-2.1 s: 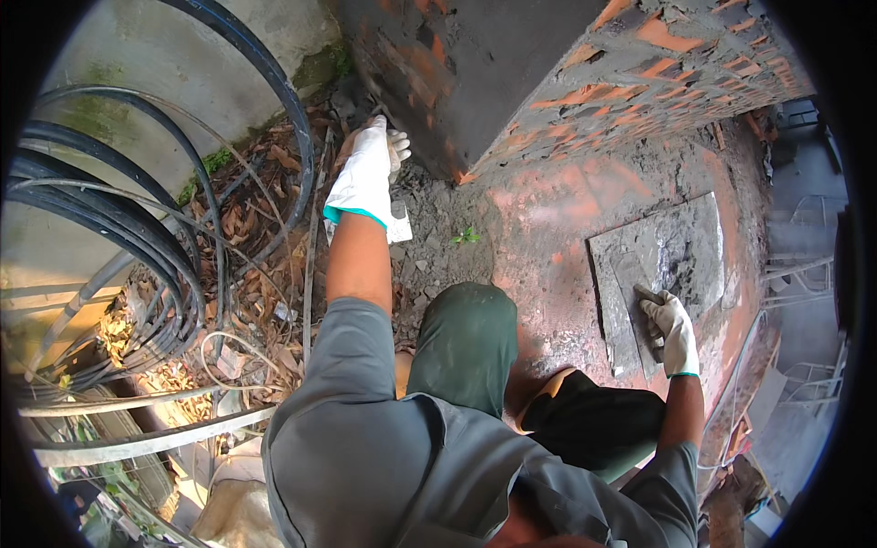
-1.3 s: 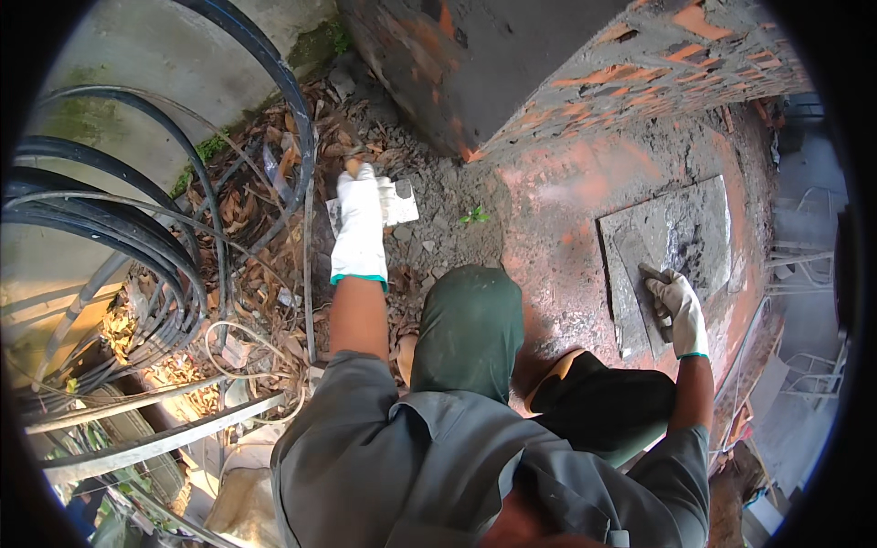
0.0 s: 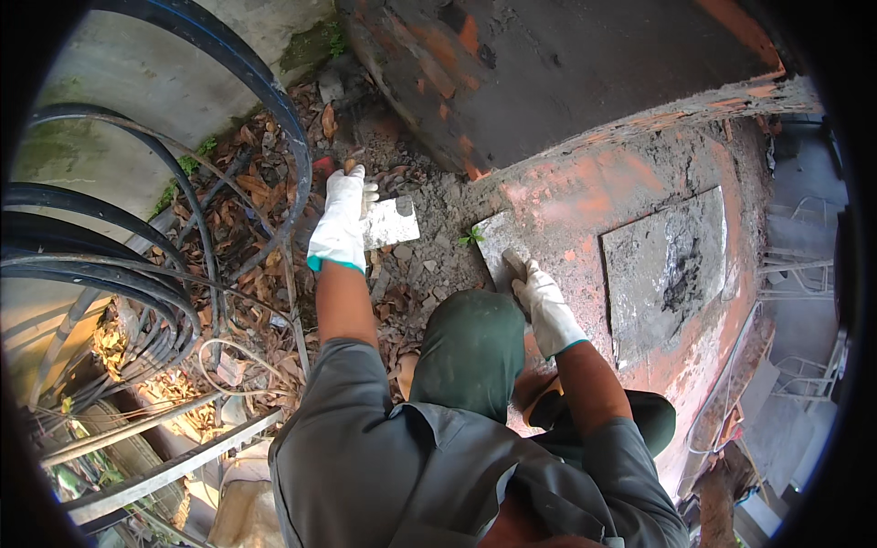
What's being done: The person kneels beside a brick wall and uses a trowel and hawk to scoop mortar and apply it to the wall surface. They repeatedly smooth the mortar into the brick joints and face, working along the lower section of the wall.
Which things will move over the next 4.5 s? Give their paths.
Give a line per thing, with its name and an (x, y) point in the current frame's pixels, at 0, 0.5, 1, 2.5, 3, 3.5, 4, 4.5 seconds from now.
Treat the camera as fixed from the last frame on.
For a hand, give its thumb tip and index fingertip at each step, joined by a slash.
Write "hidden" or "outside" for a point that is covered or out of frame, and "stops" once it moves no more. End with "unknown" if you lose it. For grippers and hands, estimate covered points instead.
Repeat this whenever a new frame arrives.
pointed trowel with wooden handle: (354, 140) (354, 112) (339, 99) (347, 91) (342, 124) (377, 146) (325, 168) (395, 165)
left hand: (358, 165)/(358, 174) (366, 127)/(365, 139) (347, 105)/(359, 122) (353, 102)/(357, 107) (359, 147)/(361, 156) (383, 171)/(385, 181) (350, 181)/(359, 190) (401, 204)/(408, 215)
right hand: (515, 283)/(528, 266) (511, 286)/(523, 269) (512, 285)/(522, 267) (515, 289)/(520, 271) (514, 286)/(516, 265) (511, 283)/(515, 264) stops

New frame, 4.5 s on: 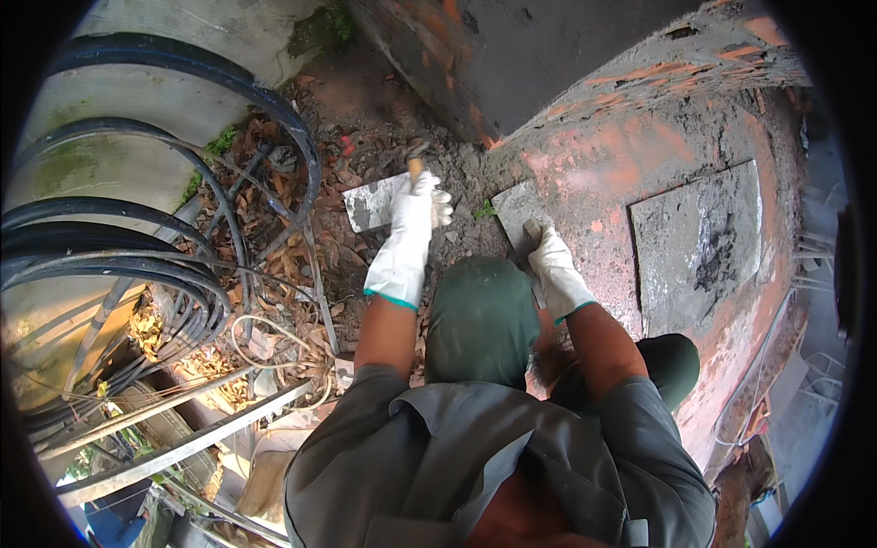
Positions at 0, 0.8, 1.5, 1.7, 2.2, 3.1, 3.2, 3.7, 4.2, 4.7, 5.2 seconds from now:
pointed trowel with wooden handle: (414, 138) (439, 142) (370, 161) (441, 141) (349, 220) (432, 201) (386, 218) (426, 181) (436, 158) (386, 131) (454, 181)
rectangular plastering float: (526, 226) (545, 230) (567, 259) (567, 258) (568, 263) (569, 266) (566, 264) (569, 264) stops
left hand: (421, 176)/(430, 187) (458, 185)/(462, 190) (390, 197)/(390, 203) (451, 166)/(451, 177) (369, 242)/(377, 248) (425, 243)/(416, 254) (396, 252)/(387, 260) (423, 219)/(411, 229) (440, 191)/(431, 203) (406, 155)/(407, 167) (451, 223)/(437, 229)
right hand: (534, 249)/(539, 229) (558, 262)/(558, 231) (569, 282)/(573, 256) (567, 283)/(573, 256) (575, 287)/(573, 260) (567, 285)/(573, 258) (568, 287)/(574, 260) (574, 285)/(576, 256) stops

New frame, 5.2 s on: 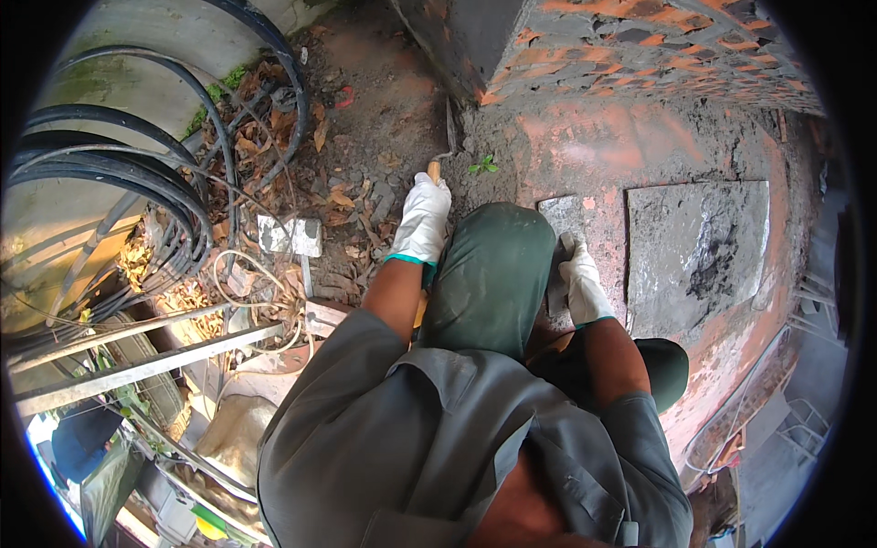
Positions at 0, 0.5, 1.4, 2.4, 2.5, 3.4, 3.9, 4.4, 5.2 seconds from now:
pointed trowel with wooden handle: (449, 140) (332, 192) (460, 132) (436, 164) (440, 166) (474, 173) (462, 151) (490, 176) (430, 149)
left hand: (441, 180)/(426, 185) (359, 220)/(351, 224) (468, 174)/(450, 178) (411, 205)/(394, 204) (424, 209)/(417, 213) (444, 222)/(442, 221) (440, 203)/(437, 205) (456, 213)/(446, 211) (431, 182)/(435, 197)

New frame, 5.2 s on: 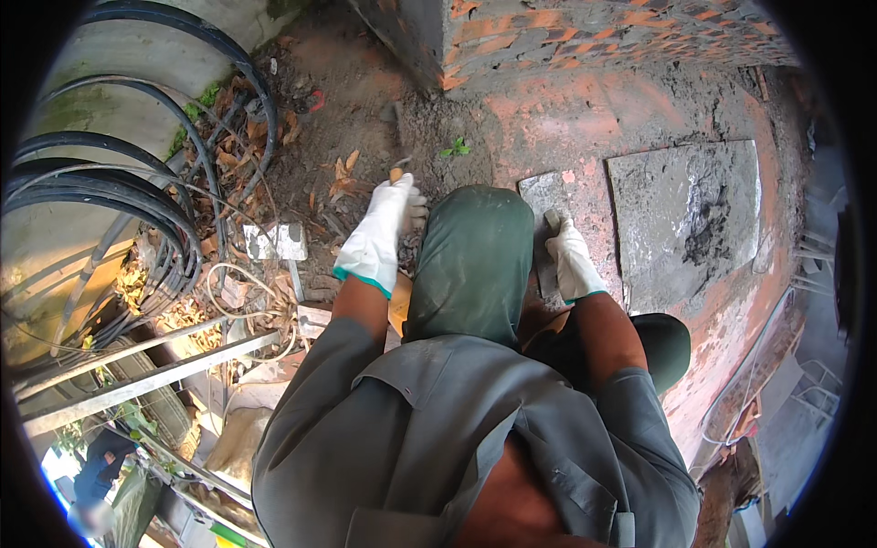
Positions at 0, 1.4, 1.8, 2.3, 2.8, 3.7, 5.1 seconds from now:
pointed trowel with wooden handle: (403, 142) (413, 121) (339, 136) (363, 120) (364, 185) (382, 137) (415, 151)
left hand: (407, 174)/(413, 189) (414, 145)/(419, 160) (356, 156)/(362, 168) (359, 153)/(352, 158) (327, 195)/(321, 189) (353, 171)/(344, 161) (395, 158)/(388, 159)
right hand: (551, 244)/(556, 216) (550, 241)/(557, 218) (547, 243)/(562, 235) (545, 237)/(558, 229) stops

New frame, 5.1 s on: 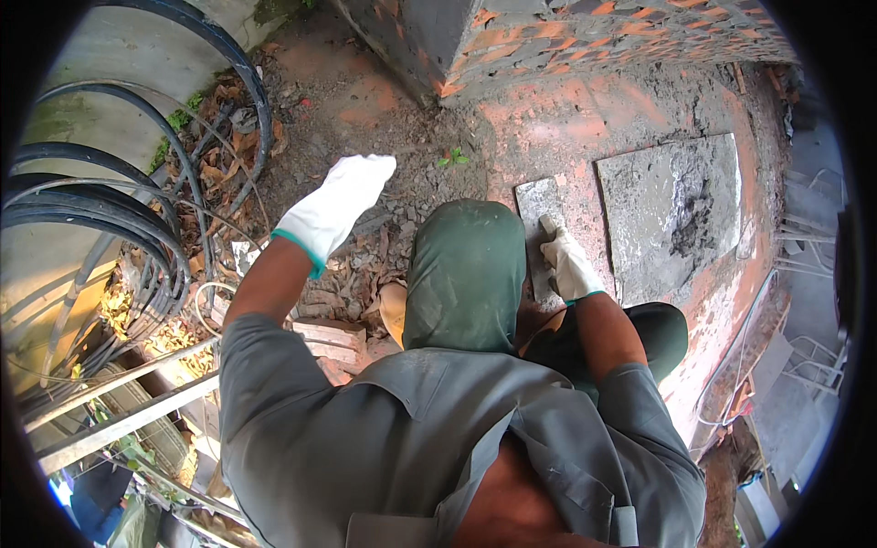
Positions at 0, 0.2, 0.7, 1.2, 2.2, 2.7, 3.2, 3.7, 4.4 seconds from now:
pointed trowel with wooden handle: (408, 155) (391, 116) (398, 117) (396, 127) (360, 155) (448, 181) (485, 130) (615, 148) (631, 106)
rectangular plastering float: (544, 232) (545, 225) (547, 227) (544, 227) (449, 206) (513, 169) (648, 213) (664, 292) (643, 275)
left hand: (389, 162)/(380, 164) (381, 136)/(378, 146) (386, 141)/(375, 150) (378, 152)/(371, 165) (350, 199)/(339, 187) (425, 208)/(428, 209) (438, 160)/(437, 138) (588, 165)/(577, 153) (610, 128)/(602, 112)
right hand: (546, 249)/(545, 222) (547, 247)/(544, 218) (545, 244)/(548, 220) (546, 246)/(546, 219) (484, 210)/(473, 197) (519, 177)/(517, 174) (652, 226)/(655, 205) (672, 285)/(664, 286) (646, 271)/(643, 279)

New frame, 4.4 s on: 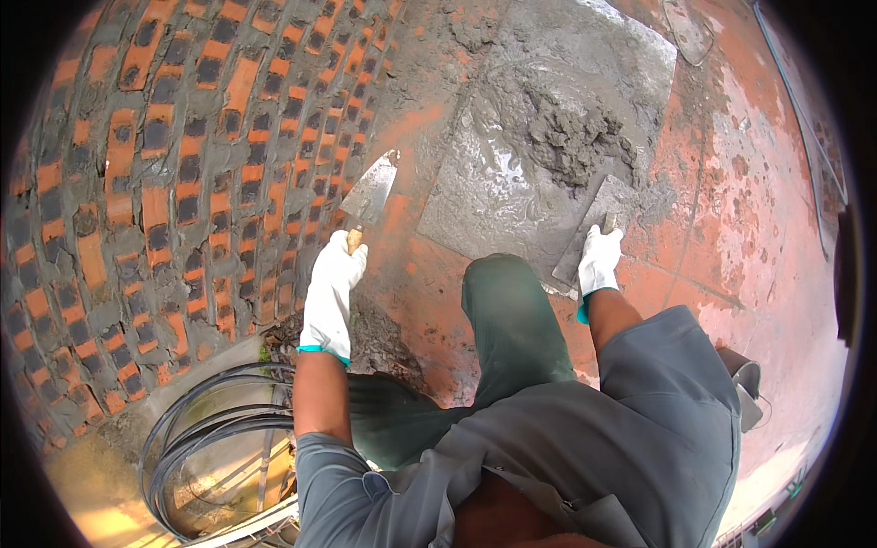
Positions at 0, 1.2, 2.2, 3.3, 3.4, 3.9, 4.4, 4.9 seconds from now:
pointed trowel with wooden handle: (367, 197) (459, 112) (471, 68) (539, 127) (532, 140) (521, 164) (524, 121) (548, 212)
left hand: (361, 246)/(351, 241) (427, 144)/(416, 138) (461, 115)/(454, 109) (503, 155)/(496, 147) (491, 154)/(486, 143) (524, 206)/(518, 204) (508, 161)/(498, 153) (526, 239)/(524, 238)

